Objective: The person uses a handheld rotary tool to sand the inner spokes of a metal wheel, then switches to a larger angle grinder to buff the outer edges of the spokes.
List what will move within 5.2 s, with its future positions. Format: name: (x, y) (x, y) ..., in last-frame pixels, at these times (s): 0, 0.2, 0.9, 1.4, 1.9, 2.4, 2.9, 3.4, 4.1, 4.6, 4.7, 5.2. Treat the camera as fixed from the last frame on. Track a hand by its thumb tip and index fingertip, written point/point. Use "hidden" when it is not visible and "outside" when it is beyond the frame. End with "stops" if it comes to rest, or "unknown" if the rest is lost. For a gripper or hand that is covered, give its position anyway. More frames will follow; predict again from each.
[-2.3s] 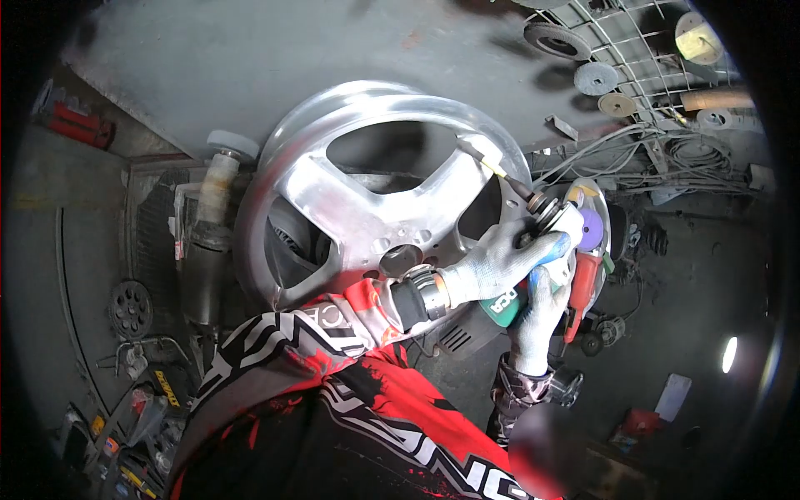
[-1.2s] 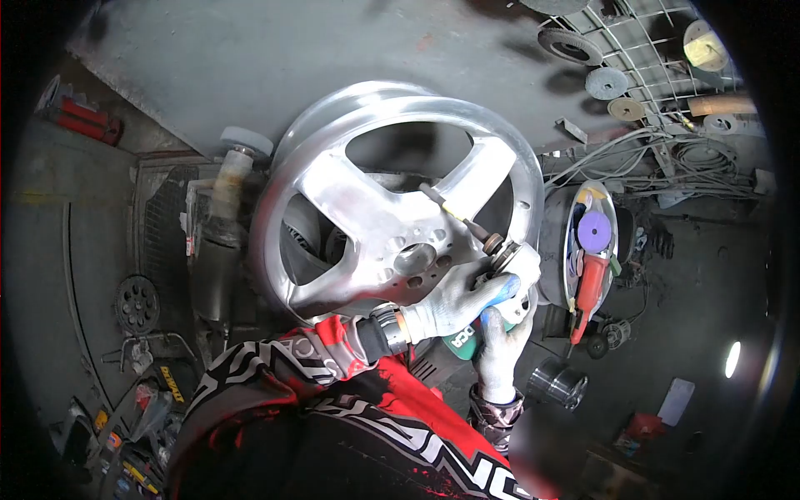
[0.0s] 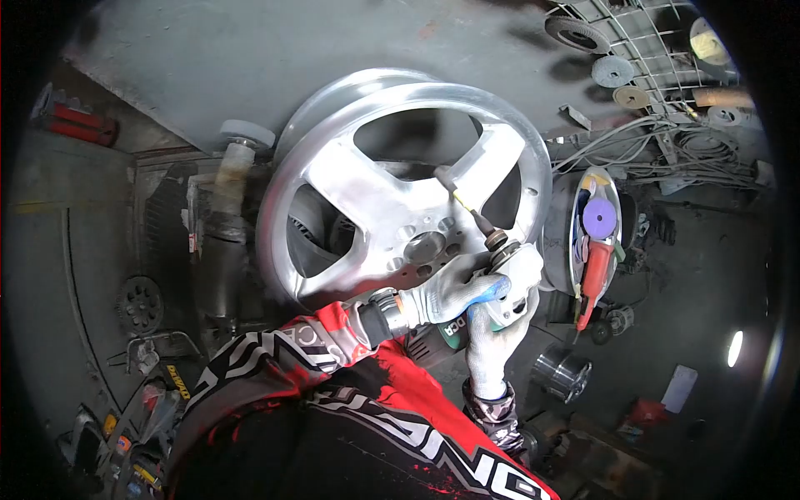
green angle grinder with sanding spindle: (505, 291) (505, 287) (551, 247) (519, 278) (570, 241) (521, 276) (543, 255) (529, 273) (546, 261) (519, 277) (515, 278) (551, 250)
left hand: (500, 282)/(507, 274) (502, 283)/(502, 273) (554, 238)/(556, 238) (524, 274)/(505, 267) (574, 233)/(555, 230) (525, 272)/(513, 262) (549, 243)/(550, 240) (526, 258)/(540, 247) (539, 248)/(549, 240) (511, 266)/(519, 261) (509, 266)/(515, 261) (553, 240)/(556, 236)
right hand: (468, 301)/(527, 272) (474, 304)/(519, 271) (526, 267)/(567, 239) (499, 301)/(522, 264) (560, 258)/(563, 234) (501, 297)/(531, 259) (518, 275)/(562, 243) (495, 287)/(556, 249) (502, 276)/(563, 249) (481, 291)/(538, 259) (480, 293)/(534, 259) (521, 270)/(568, 241)

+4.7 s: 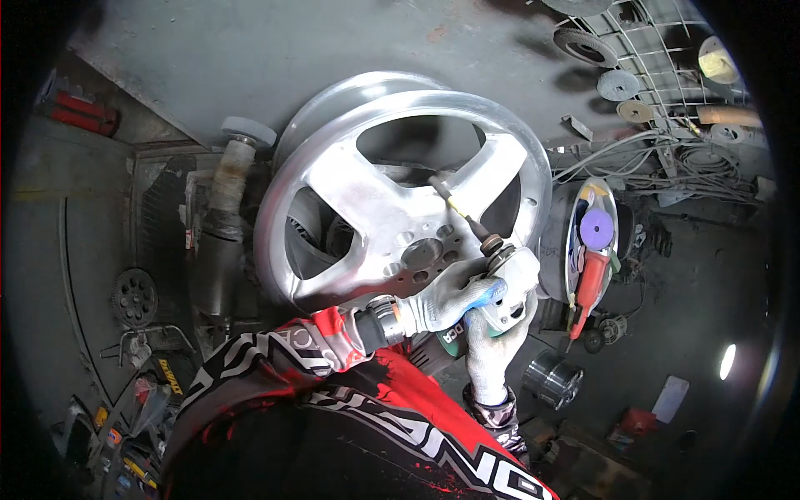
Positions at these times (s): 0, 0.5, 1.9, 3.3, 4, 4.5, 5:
green angle grinder with sanding spindle: (504, 295) (541, 269) (493, 321) (527, 274) (508, 274) stops
left hand: (497, 284)/(504, 277) (543, 261)/(547, 254) (485, 365)/(502, 309) (521, 312)/(535, 271) (506, 310)/(526, 266) (504, 312)/(522, 272) (501, 313)/(516, 276)
right hand: (467, 309)/(524, 275) (509, 287)/(560, 259) (434, 352)/(513, 298) (478, 294)/(537, 264) (457, 302)/(530, 261) (457, 298)/(524, 260) (451, 303)/(526, 262)

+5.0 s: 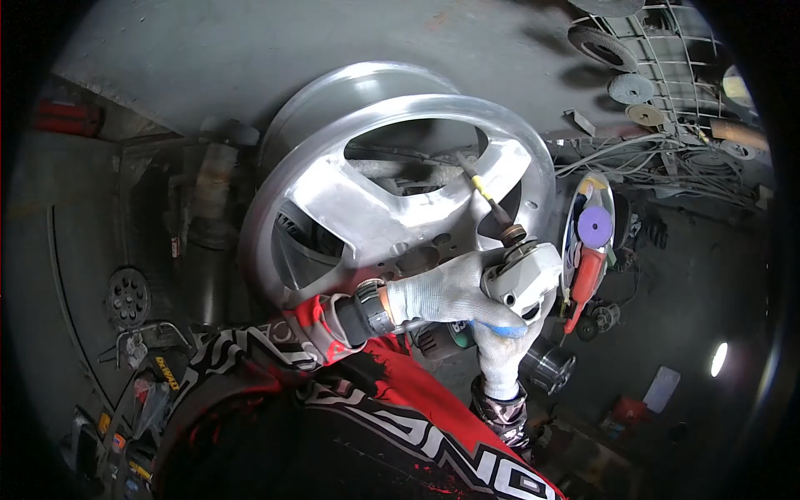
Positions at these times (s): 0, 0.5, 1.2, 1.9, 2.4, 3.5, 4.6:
green angle grinder with sanding spindle: (519, 285) (550, 269) (539, 268) (529, 273) (528, 274) (496, 293) (499, 291)
left hand: (516, 329)/(528, 287) (553, 311)/(560, 270) (540, 310)/(550, 269) (528, 316)/(543, 270) (523, 317)/(539, 272) (489, 334)/(507, 286) (502, 332)/(509, 277)
right hand: (462, 314)/(535, 269) (497, 302)/(558, 259) (485, 304)/(551, 258) (476, 309)/(547, 260) (474, 302)/(538, 261) (446, 325)/(515, 273) (452, 328)/(517, 271)

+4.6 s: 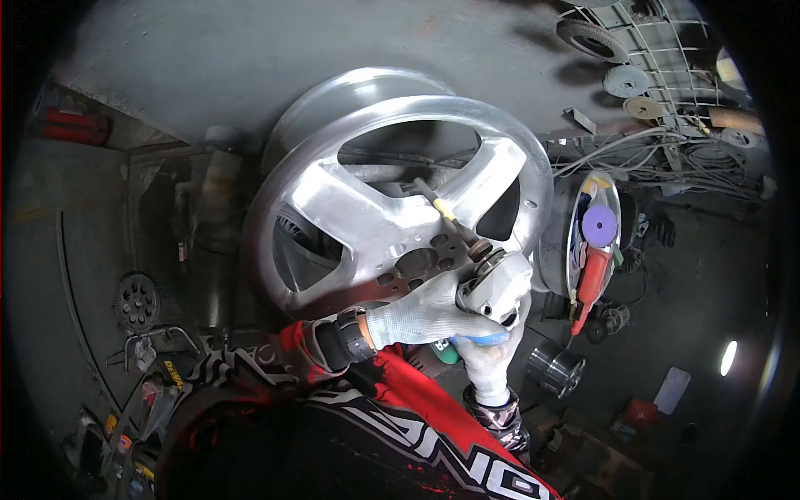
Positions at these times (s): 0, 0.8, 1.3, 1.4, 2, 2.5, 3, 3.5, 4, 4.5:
green angle grinder with sanding spindle: (494, 292) (506, 289) (505, 282) (518, 275) (521, 272) (509, 287) (555, 265) (544, 275) (511, 292) (540, 279)
left hand: (496, 333)/(506, 278) (501, 331)/(520, 280) (509, 319)/(517, 273) (523, 315)/(534, 270) (523, 317)/(535, 265) (520, 323)/(516, 280) (556, 306)/(560, 265) (550, 323)/(554, 279) (514, 332)/(519, 284) (541, 322)/(547, 286)
right hand: (446, 330)/(514, 272) (455, 322)/(528, 266) (460, 324)/(524, 264) (474, 318)/(539, 259) (471, 312)/(541, 256) (471, 329)/(524, 269) (507, 307)/(558, 257) (494, 312)/(556, 265) (463, 325)/(525, 272) (492, 315)/(543, 269)

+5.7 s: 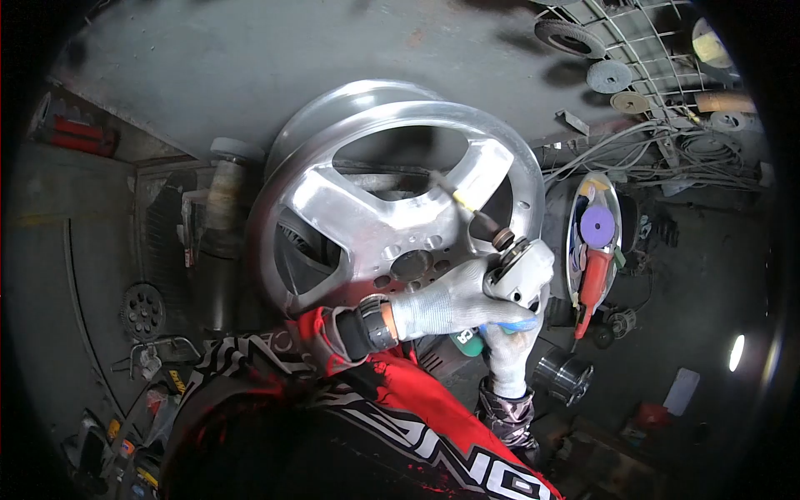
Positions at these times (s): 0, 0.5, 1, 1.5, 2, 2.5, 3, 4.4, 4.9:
green angle grinder with sanding spindle: (519, 280) (504, 290) (493, 291) (500, 290) (508, 283) (536, 260) (496, 282) (507, 263) (502, 275)
left hand: (525, 319)/(530, 283) (499, 332)/(517, 286) (495, 331)/(504, 284) (497, 332)/(509, 283) (514, 322)/(518, 279) (539, 294)/(547, 260) (504, 313)/(511, 276) (505, 298)/(521, 266) (501, 312)/(517, 271)
right hand: (475, 317)/(529, 268) (451, 323)/(522, 270) (445, 327)/(511, 273) (447, 323)/(514, 272) (466, 322)/(526, 266) (488, 297)/(552, 249) (456, 318)/(516, 262) (464, 304)/(534, 250) (456, 312)/(525, 260)

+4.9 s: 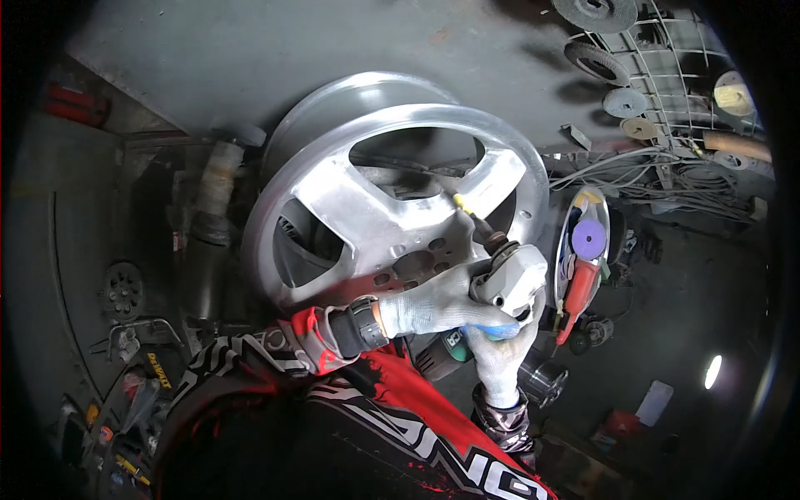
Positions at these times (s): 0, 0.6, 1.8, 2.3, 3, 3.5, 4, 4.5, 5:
green angle grinder with sanding spindle: (509, 286) (534, 274) (542, 268) (577, 252) (554, 268) (555, 268) (530, 276) (566, 244) (514, 276)
left hand: (510, 324)/(523, 283) (544, 311)/(547, 281) (550, 309)/(554, 271) (584, 296)/(583, 273) (568, 308)/(568, 277) (566, 307)/(563, 276) (551, 312)/(543, 278) (565, 276)/(560, 256) (534, 305)/(518, 272)
right hand: (462, 320)/(529, 273) (496, 315)/(548, 266) (505, 313)/(557, 251) (536, 295)/(582, 247) (526, 309)/(555, 258) (522, 309)/(550, 259) (510, 315)/(522, 268) (549, 273)/(547, 248) (492, 308)/(494, 285)

